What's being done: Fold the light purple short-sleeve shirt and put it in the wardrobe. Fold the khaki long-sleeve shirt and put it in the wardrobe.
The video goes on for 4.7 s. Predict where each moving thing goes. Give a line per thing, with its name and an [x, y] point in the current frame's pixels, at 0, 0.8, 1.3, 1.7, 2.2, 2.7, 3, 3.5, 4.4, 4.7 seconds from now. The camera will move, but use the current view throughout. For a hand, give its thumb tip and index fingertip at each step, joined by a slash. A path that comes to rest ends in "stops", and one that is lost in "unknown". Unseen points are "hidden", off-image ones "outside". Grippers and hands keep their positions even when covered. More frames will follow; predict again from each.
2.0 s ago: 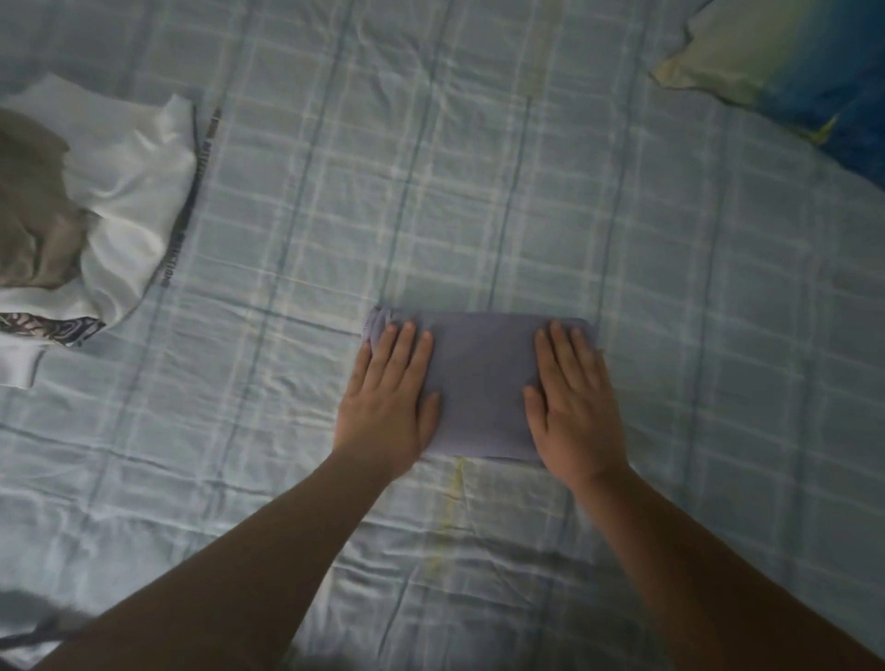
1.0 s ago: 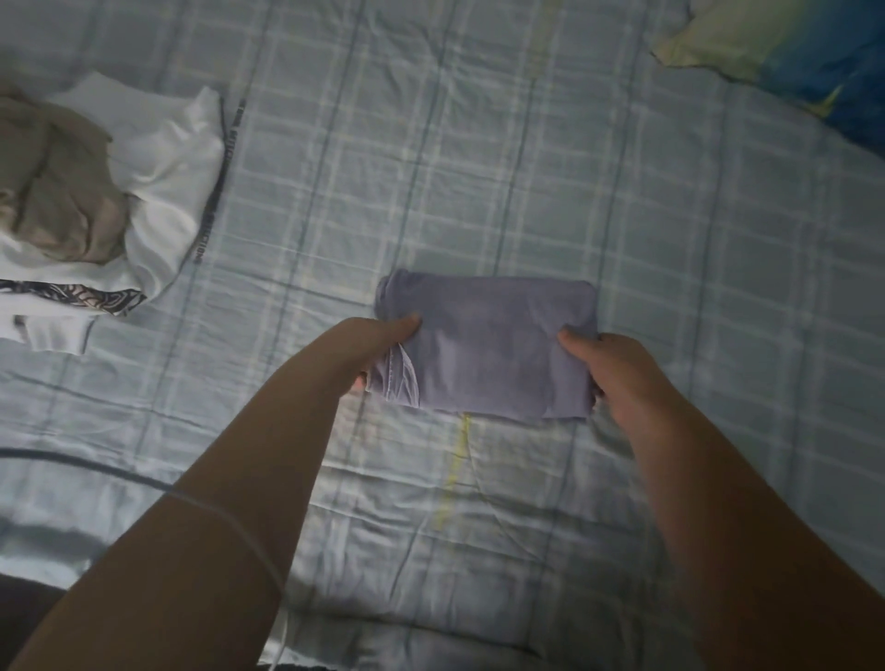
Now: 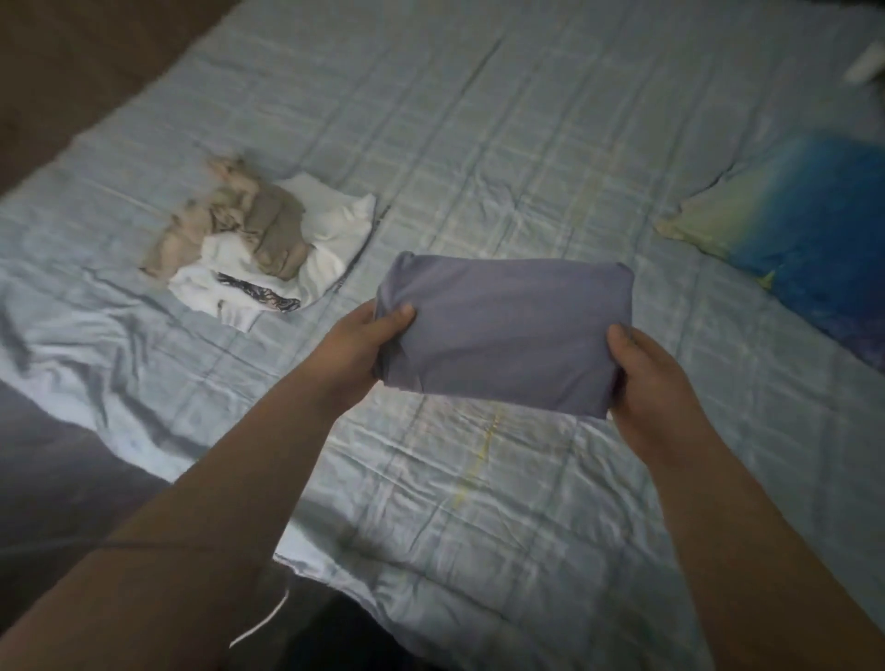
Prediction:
light purple folded shirt: [502, 333] hidden hidden hidden outside outside outside outside outside outside
right hand: [603, 329]/[583, 324] outside unknown

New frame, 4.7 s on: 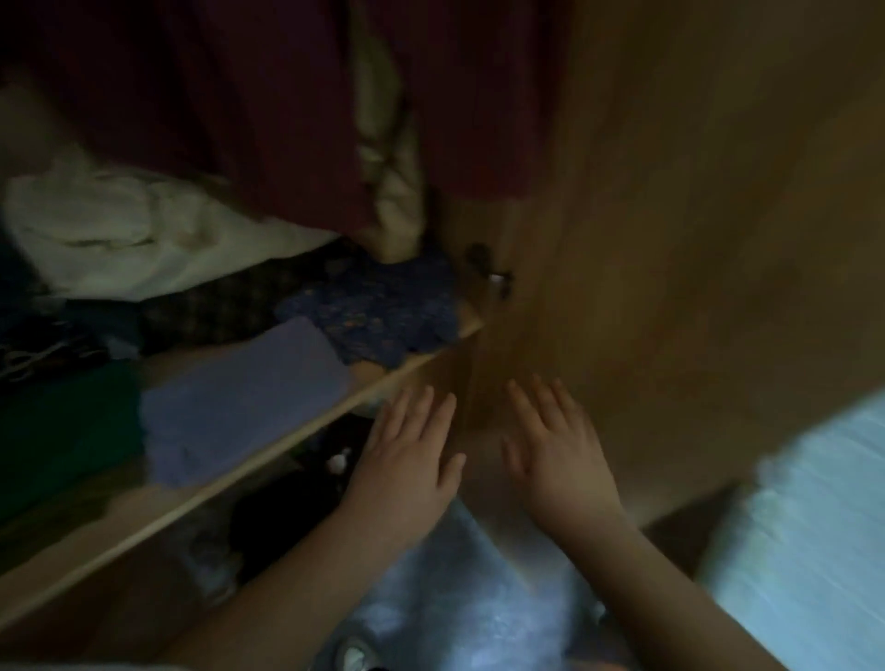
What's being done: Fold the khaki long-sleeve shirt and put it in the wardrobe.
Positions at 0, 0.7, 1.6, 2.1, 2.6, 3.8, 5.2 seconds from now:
left hand: [461, 451]/[449, 389] outside outside outside outside unknown
right hand: [508, 441]/[516, 389] outside outside outside outside unknown

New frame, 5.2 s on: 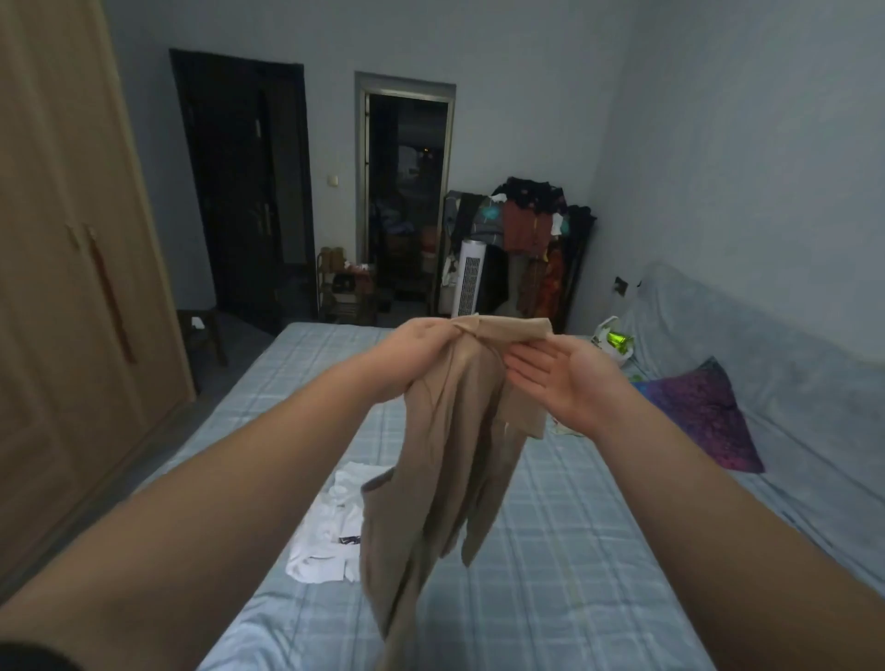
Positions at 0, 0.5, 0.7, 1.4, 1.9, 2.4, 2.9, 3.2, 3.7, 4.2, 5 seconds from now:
khaki long-sleeve shirt: [445, 450] [473, 443] [464, 454] [450, 486] [476, 458] [498, 451] [572, 425] [608, 388] [700, 376] [714, 457] [562, 564]
left hand: [457, 324]/[472, 339] [465, 283]/[483, 290] [471, 300]/[481, 308] [371, 324]/[385, 313] [389, 298]/[396, 301] [448, 345]/[452, 349] [508, 336]/[514, 342] [549, 315]/[552, 320] [613, 311]/[615, 316] [612, 336]/[607, 345] [501, 460]/[498, 465]
right hand: [539, 336]/[518, 339] [446, 452]/[491, 422] [484, 442]/[492, 444] [553, 360]/[539, 351] [568, 378]/[559, 385] [613, 396]/[602, 391] [627, 347]/[635, 355] [669, 327]/[668, 331] [781, 331]/[776, 336] [773, 347]/[775, 359] [577, 462]/[581, 467]

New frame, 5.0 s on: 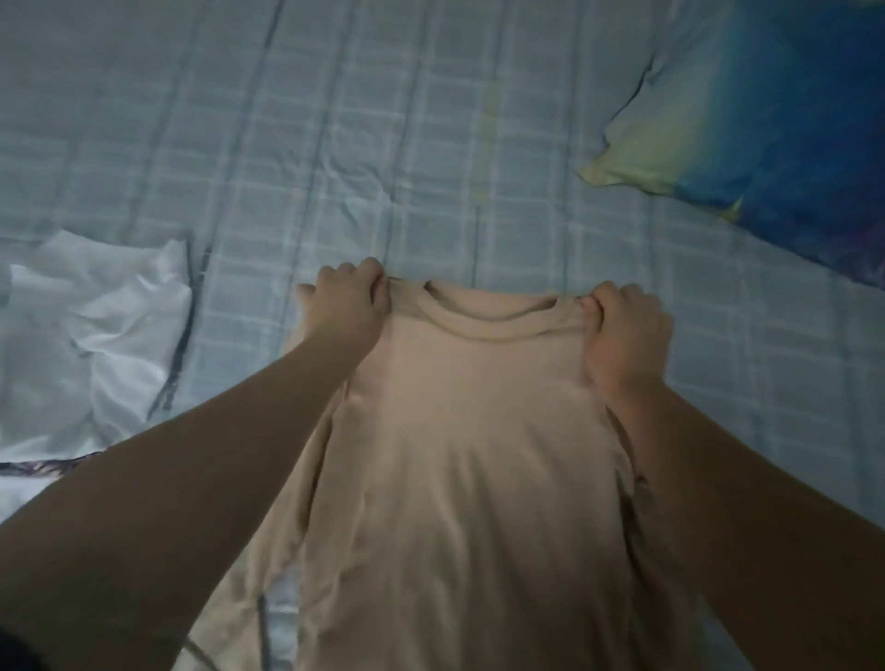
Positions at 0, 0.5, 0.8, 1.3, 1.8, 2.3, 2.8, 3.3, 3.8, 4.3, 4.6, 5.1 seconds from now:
khaki long-sleeve shirt: [473, 491] [476, 431] [476, 455] [476, 455] [476, 455] [476, 455] [476, 455] [490, 469] [489, 458] [440, 479] [423, 484] [401, 474]
left hand: [380, 280]/[374, 289] [388, 258]/[381, 238] [444, 311]/[434, 264] [443, 298]/[431, 255] [431, 532]/[426, 478] outside/[367, 626] [284, 646]/[286, 618] [253, 607]/[259, 611] [228, 634]/[215, 617] outside outside/[0, 493] outside
right hand: [593, 301]/[601, 312] [584, 282]/[577, 263] [529, 314]/[541, 275] [522, 312]/[535, 270] [507, 547]/[521, 494] outside/[555, 650] outside/[500, 662] [353, 651]/[340, 594] [298, 602]/[281, 540] [163, 473]/[151, 421] [147, 496]/[157, 434] [91, 465]/[112, 416]

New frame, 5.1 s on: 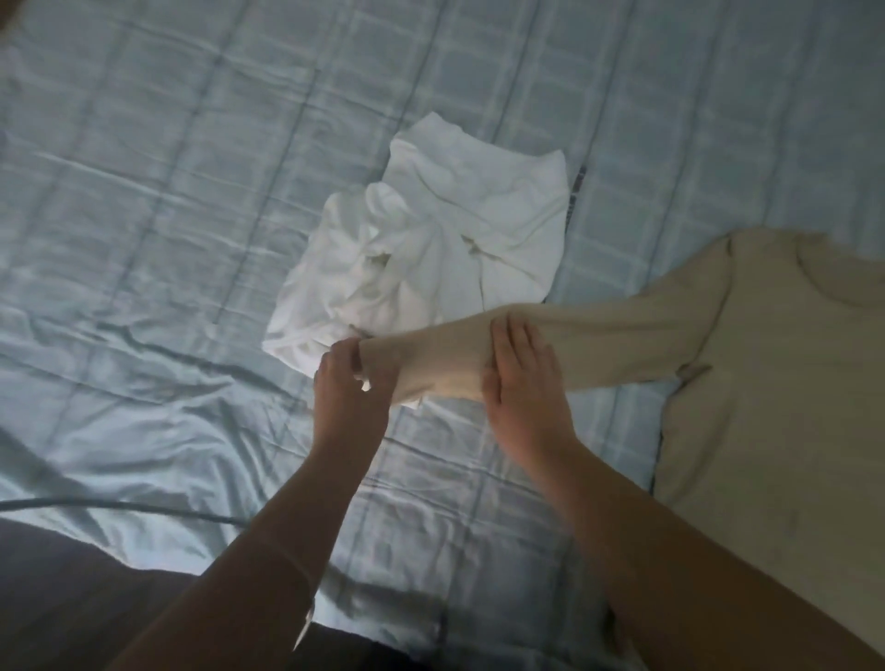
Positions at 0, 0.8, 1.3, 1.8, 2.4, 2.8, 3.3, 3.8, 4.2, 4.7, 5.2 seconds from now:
khaki long-sleeve shirt: [774, 443] [742, 406] [794, 418] [831, 475] [766, 451] [755, 438] [764, 465] [743, 454] [857, 499] outside outside
left hand: [386, 361]/[371, 349] [346, 271]/[342, 295] [389, 233]/[381, 248] [843, 346]/[847, 345] outside outside outside outside outside outside outside
right hand: [493, 369]/[503, 324] [450, 304]/[476, 264] [508, 315]/[514, 272] outside/[839, 331] outside outside outside outside outside outside outside

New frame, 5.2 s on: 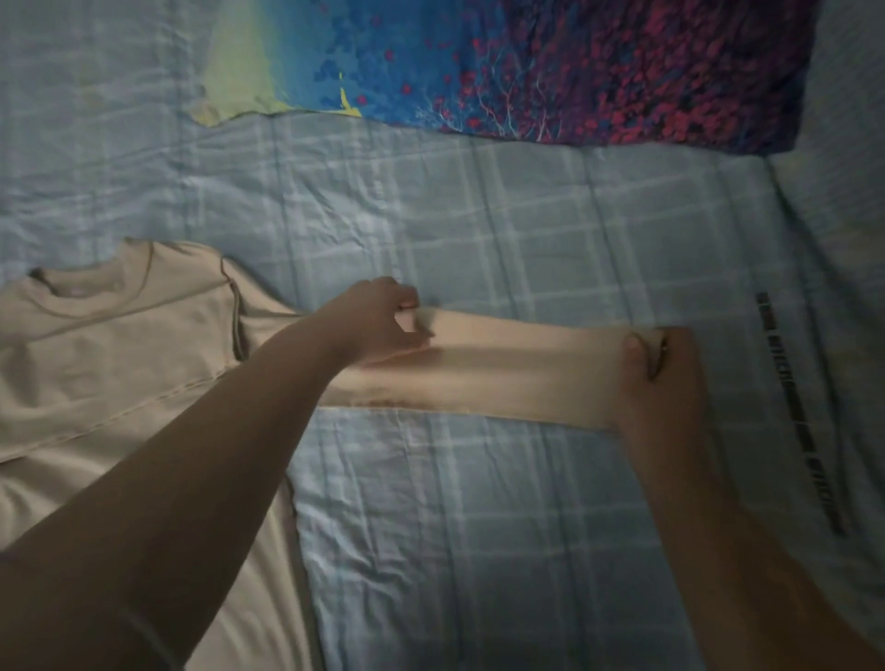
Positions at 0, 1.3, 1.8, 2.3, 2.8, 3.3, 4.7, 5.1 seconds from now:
khaki long-sleeve shirt: [145, 463] [148, 475] [43, 515] [57, 490] [78, 477] [80, 525] [15, 638] outside
left hand: [425, 336]/[412, 321] [494, 397]/[498, 364] [180, 377]/[195, 371] outside outside outside outside outside
right hand: [636, 342]/[641, 352] [598, 386]/[608, 403] [207, 415]/[219, 360] outside outside [75, 543]/[86, 487] outside [138, 586]/[116, 594]

